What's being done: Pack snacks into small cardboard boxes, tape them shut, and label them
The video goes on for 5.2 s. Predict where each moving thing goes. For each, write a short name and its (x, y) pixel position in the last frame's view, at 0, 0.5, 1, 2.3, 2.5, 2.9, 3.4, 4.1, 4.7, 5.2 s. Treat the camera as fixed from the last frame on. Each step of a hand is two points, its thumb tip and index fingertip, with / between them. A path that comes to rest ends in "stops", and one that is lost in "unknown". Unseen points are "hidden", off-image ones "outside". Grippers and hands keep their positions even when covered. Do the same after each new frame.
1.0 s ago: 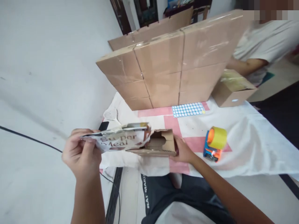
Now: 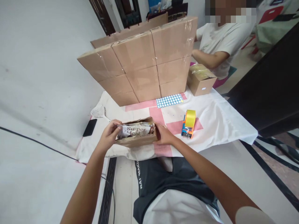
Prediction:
small cardboard box with ribbed flap: (135, 134) (136, 135) (133, 133) (136, 132) (137, 131) (139, 130) (139, 126) stops
tape dispenser with yellow roll: (189, 124) (189, 124) (189, 124) (189, 124) (189, 124) (189, 124) (188, 124) (172, 141) (182, 135) (181, 135)
left hand: (122, 127)/(122, 128) (133, 136)/(133, 134) (109, 131)/(118, 129) (121, 138)/(114, 130) (133, 139)/(132, 129) (141, 137)/(138, 125) (141, 132)/(135, 121) (171, 152)/(175, 154) (179, 164)/(181, 171) (179, 168)/(180, 175)

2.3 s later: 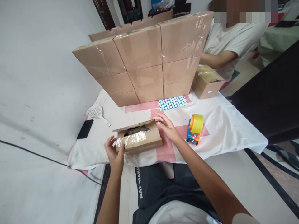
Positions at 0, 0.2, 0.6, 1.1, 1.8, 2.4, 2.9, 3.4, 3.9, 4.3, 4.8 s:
small cardboard box with ribbed flap: (138, 137) (139, 137) (141, 134) (141, 130) (138, 131) stops
tape dispenser with yellow roll: (195, 129) (195, 129) (195, 129) (194, 130) (177, 149) (188, 142) (187, 142) (187, 166) (200, 127) (196, 122) (196, 118)
strip of clear tape: hidden hidden hidden hidden hidden (188, 177) (187, 178) (182, 186) (170, 176) (161, 169) (151, 161)
left hand: (121, 144)/(113, 136) (134, 146)/(134, 135) (143, 143)/(140, 130) (143, 138)/(137, 126) (177, 163)/(181, 164) (188, 178)/(189, 185) (187, 183)/(188, 190) (183, 182)/(180, 188) (138, 164)/(138, 163) (141, 159)/(141, 159) (150, 158)/(152, 159)
right hand: (157, 123)/(153, 114) (163, 133)/(157, 126) (207, 125)/(214, 123) (194, 127)/(193, 123) (185, 146)/(178, 150) (203, 136)/(195, 140) (184, 141)/(185, 134) (198, 152)/(186, 156) (207, 122)/(201, 120) (200, 116)/(205, 117) (150, 158)/(152, 158)

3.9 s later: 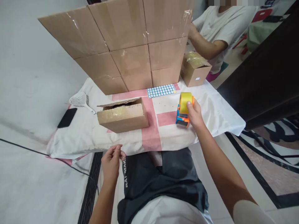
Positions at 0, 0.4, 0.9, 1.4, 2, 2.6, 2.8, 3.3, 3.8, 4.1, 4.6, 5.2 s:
tape dispenser with yellow roll: (185, 109) (182, 106) (182, 103) stops
blue-bordered label sheet: (161, 91) (161, 91) (161, 91) (161, 91) (161, 91) (161, 91) (161, 91) (161, 91) (161, 91) (161, 91) (159, 92) (149, 81)
strip of clear tape: (151, 154) (142, 148) (133, 141) (127, 119) (127, 110) (128, 109) (126, 108) (123, 108) (124, 107) (124, 107) (124, 107) hidden
left hand: (120, 146)/(122, 146) (122, 141)/(124, 142) (132, 140)/(135, 141) (120, 131)/(119, 130) (124, 123)/(117, 108) (130, 125)/(132, 115) (132, 125)/(134, 116) (133, 126)/(135, 118) (132, 124)/(134, 118) (132, 123)/(134, 118) (132, 124)/(134, 117) (135, 105)/(136, 98)
right hand: (190, 101)/(186, 102) (185, 99)/(191, 100) (130, 136)/(132, 137) (131, 109)/(131, 112) (125, 100)/(126, 102) (129, 102)/(130, 104) (129, 101)/(130, 103) (128, 103)/(130, 98) (159, 91)/(162, 89) (163, 91)/(173, 87) (160, 96)/(168, 90) (154, 89)/(155, 75)

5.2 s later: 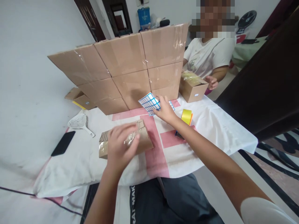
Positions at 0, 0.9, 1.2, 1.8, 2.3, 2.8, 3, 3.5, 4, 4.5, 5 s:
blue-bordered label sheet: (150, 103) (185, 139) (178, 149) (172, 144) (173, 144) (175, 145) (175, 144) (174, 145) (170, 150) (159, 102) (160, 108)
small label sticker: hidden hidden hidden hidden hidden hidden hidden hidden (166, 154) (143, 152) (139, 164)
left hand: (138, 133)/(139, 125) (174, 145)/(172, 131) (169, 150)/(174, 144) (166, 151)/(170, 148) (168, 152)/(173, 150) (171, 152)/(175, 151) (172, 154)/(176, 150) (173, 158)/(176, 151) (165, 153)/(167, 154) (139, 152)/(138, 151) (137, 164)/(136, 164)
right hand: (155, 109)/(155, 96) (181, 142)/(174, 141) (175, 152)/(166, 153) (172, 153)/(163, 152) (175, 154)/(167, 155) (176, 153)/(169, 156) (180, 156)/(174, 158) (180, 157)/(176, 161) (177, 159)/(174, 163) (168, 95)/(167, 96) (165, 101)/(166, 102)

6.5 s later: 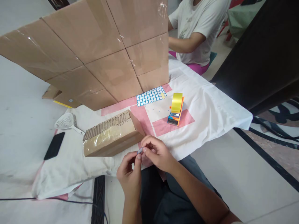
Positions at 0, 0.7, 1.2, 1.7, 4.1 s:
small cardboard box with ribbed flap: (113, 134) (111, 133) hidden hidden (106, 145)
small label sticker: (141, 151) (138, 127) (136, 133) (136, 133) (144, 138)
left hand: (139, 155)/(138, 154) (95, 133)/(85, 127) unknown
right hand: (143, 149)/(143, 151) (142, 126)/(143, 127) (139, 133)/(138, 133) (137, 133)/(138, 133) (135, 157)/(145, 116)

